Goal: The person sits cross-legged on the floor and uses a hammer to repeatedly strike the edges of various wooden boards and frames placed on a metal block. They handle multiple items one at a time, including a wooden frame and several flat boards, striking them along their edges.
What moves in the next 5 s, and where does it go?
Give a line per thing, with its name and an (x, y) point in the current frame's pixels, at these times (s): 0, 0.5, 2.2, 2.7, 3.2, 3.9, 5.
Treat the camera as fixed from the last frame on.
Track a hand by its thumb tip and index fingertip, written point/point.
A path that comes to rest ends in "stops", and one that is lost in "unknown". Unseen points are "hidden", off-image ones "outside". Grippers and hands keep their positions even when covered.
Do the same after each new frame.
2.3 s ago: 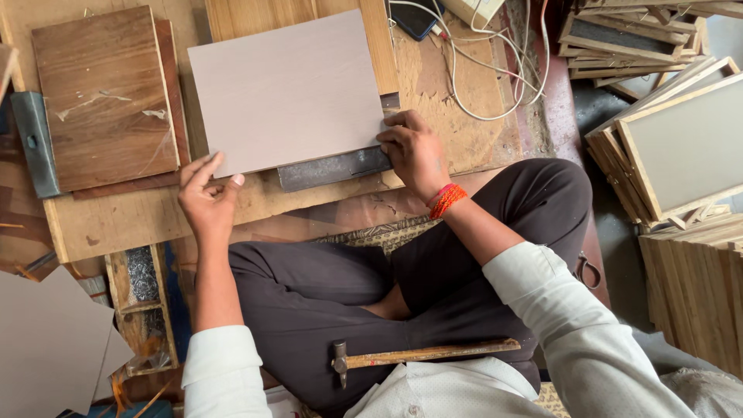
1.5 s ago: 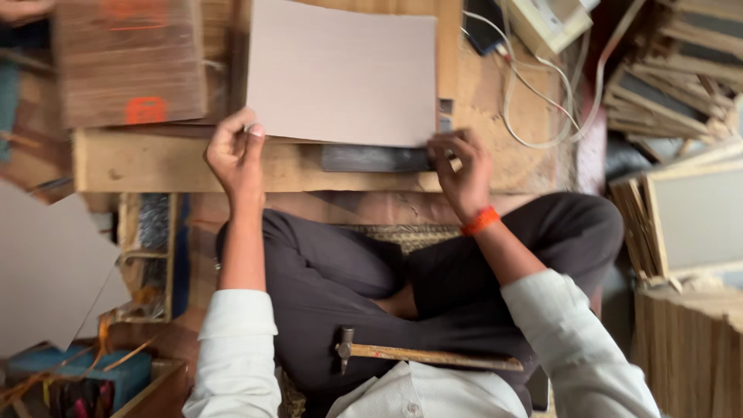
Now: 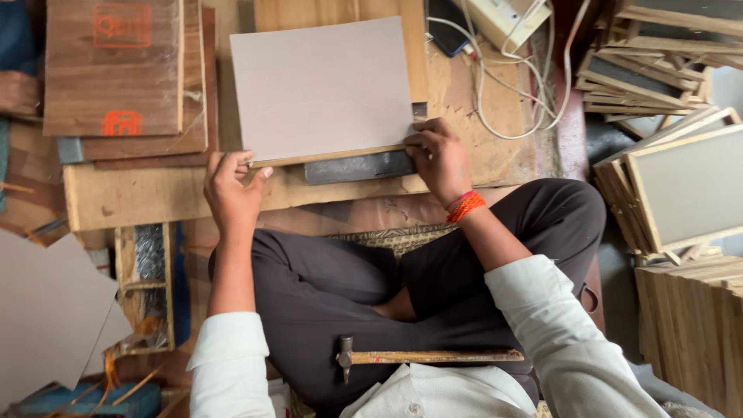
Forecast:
pale grey panel on a wooden frame: (323, 91) (324, 93) (323, 101) (323, 101) (323, 101) (320, 108) (320, 117)
hammer with wooden handle: (426, 356) (426, 356) (426, 356) (426, 356) (406, 361) (465, 206) (438, 205)
left hand: (270, 170)/(250, 154) (271, 171)/(253, 158) (166, 248)/(162, 241) unknown
right hand: (411, 148)/(407, 140) (414, 150)/(409, 138) (416, 134)/(413, 130) (412, 218)/(412, 202) (465, 371)/(444, 348) (461, 255)/(475, 216) (454, 235)/(451, 205)

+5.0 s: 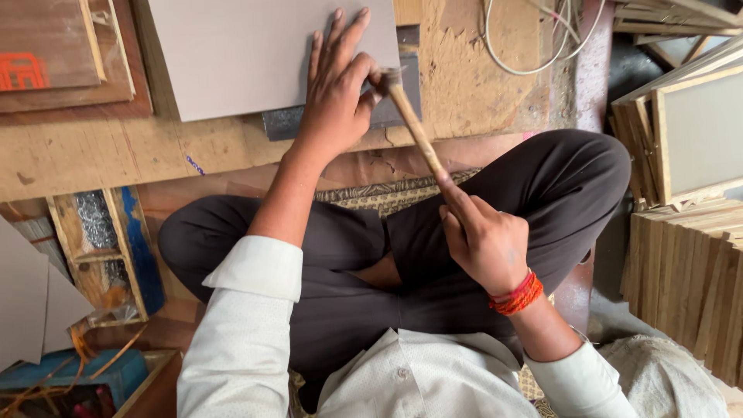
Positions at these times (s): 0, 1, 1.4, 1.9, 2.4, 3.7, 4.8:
pale grey panel on a wooden frame: (276, 42) (278, 38) (279, 26) (327, 13) outside (330, 20) (323, 22)
hammer with wooden handle: (430, 157) (439, 143) (441, 139) (386, 133) (402, 113) (374, 141) (383, 138)
left hand: (378, 86)/(368, 83) (359, 88)/(378, 37) (220, 118)/(204, 91) (263, 115)/(255, 105) (99, 222)/(90, 209) (275, 105)/(259, 103) (248, 111)/(237, 74)
right hand: (449, 209)/(448, 175) (445, 212)/(441, 173) (442, 206)/(439, 167) (380, 204)/(371, 169) (375, 196)/(363, 160) (362, 209)/(341, 180) (369, 210)/(345, 184)

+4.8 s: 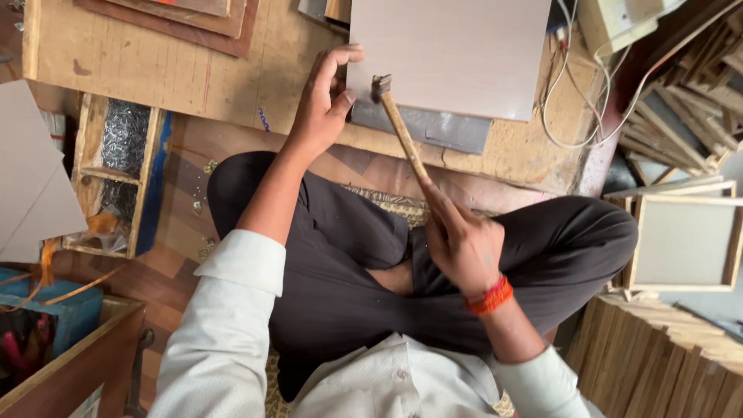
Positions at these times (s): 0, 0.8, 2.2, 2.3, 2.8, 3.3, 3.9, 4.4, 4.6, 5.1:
pale grey panel on a wooden frame: (447, 46) (446, 43) (447, 53) (443, 56) (440, 58) (442, 54) (438, 39) (442, 29) (431, 38) (454, 44)
hammer with wooden handle: (416, 163) (530, 186) (492, 186) (494, 185) (501, 177) (482, 175) (431, 278) (428, 342) (421, 341) (421, 341)
left hand: (344, 93)/(358, 58) (138, 148)/(132, 133) (448, 106)/(443, 102) (443, 110)/(438, 107) (440, 111)/(434, 108) (418, 107)/(449, 75) (445, 105)/(458, 67) (504, 134)/(518, 83) (440, 152)/(465, 132) (353, 123)/(359, 114)
right hand: (433, 213)/(429, 182) (506, 239)/(535, 207) (489, 239)/(508, 208) (491, 238)/(511, 208) (490, 227)/(510, 205) (492, 236)/(506, 202) (455, 327)/(458, 286) (462, 319)/(468, 298) (522, 224)/(530, 213) (479, 159)/(489, 125)

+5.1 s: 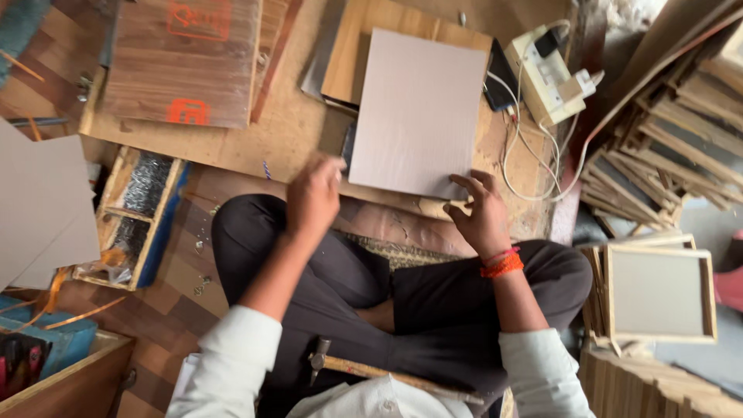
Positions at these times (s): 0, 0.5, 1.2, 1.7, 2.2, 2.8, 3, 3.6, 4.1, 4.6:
pale grey panel on a wooden frame: (419, 114) (402, 93) (395, 106) (390, 107) (389, 112) (381, 123) stops
hammer with wooden handle: (395, 379) (395, 379) (395, 379) (395, 379) (395, 379) (393, 382) (434, 301) (466, 222) (463, 215) (487, 225)
left hand: (336, 173)/(341, 165) (150, 180)/(149, 177) (155, 199)/(153, 192) (208, 154)/(199, 145) (426, 158)/(427, 153) (424, 170)/(420, 164) (425, 171)/(422, 167) (425, 170)/(421, 169) (414, 158)/(430, 142) (414, 159)/(431, 143)
right hand: (448, 207)/(454, 178) (425, 187)/(430, 166) (425, 186)/(429, 173) (423, 181)/(427, 167) (427, 183)/(430, 169) (427, 399)/(413, 362) (449, 341)/(451, 307) (466, 267)/(478, 240) (473, 267)/(478, 239) (473, 264)/(486, 243)

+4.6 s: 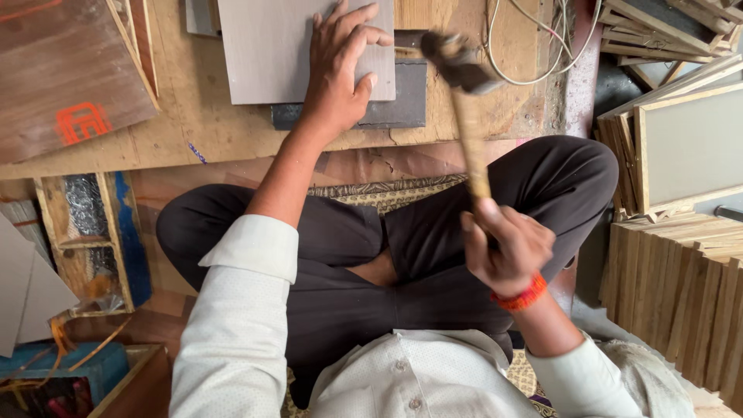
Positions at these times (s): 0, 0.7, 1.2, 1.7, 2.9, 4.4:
pale grey panel on a wooden frame: (306, 37) (306, 18) outside (325, 27) (325, 27) (328, 40)
hammer with wooden handle: (472, 151) (463, 154) (474, 161) (452, 159) (444, 167) (399, 158)
left hand: (369, 73)/(382, 46) (387, 73)/(383, 26) (322, 127)/(349, 90) (100, 206)/(97, 195) (297, 101)/(300, 90) (336, 96)/(332, 41)
right hand: (464, 204)/(473, 180) (462, 222)/(479, 183) (469, 220)/(490, 185) (453, 216)/(468, 179) (450, 219)/(462, 186) (422, 212)/(421, 188)

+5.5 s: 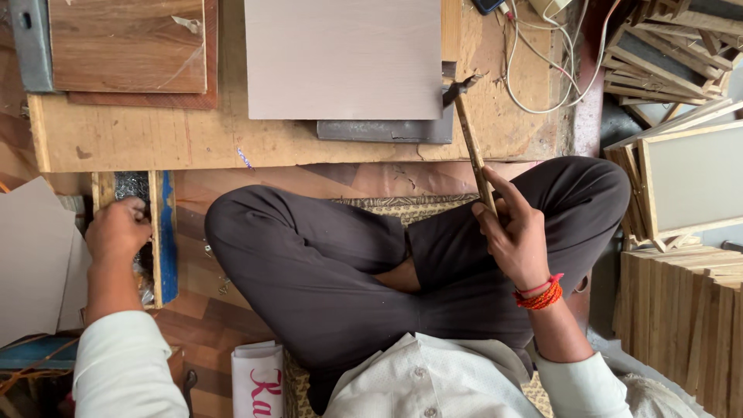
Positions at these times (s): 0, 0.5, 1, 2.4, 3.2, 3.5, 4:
pale grey panel on a wooden frame: (344, 51) (344, 51) (344, 51) (332, 73) (334, 65) (333, 63) (335, 39)
hammer with wooden handle: (477, 163) (466, 173) (468, 177) (462, 160) (455, 151) (463, 159) (515, 171)
left hand: (150, 220)/(148, 208) (147, 209)/(143, 204) (175, 152)/(166, 147) (415, 106)/(406, 105) (398, 102)/(414, 60) (395, 105)/(411, 56) (425, 111)/(422, 63)
right hand: (477, 209)/(487, 168) (474, 224)/(479, 188) (473, 224)/(477, 190) (475, 213)/(480, 183) (471, 219)/(474, 189) (472, 217)/(474, 185) (501, 227)/(523, 194)

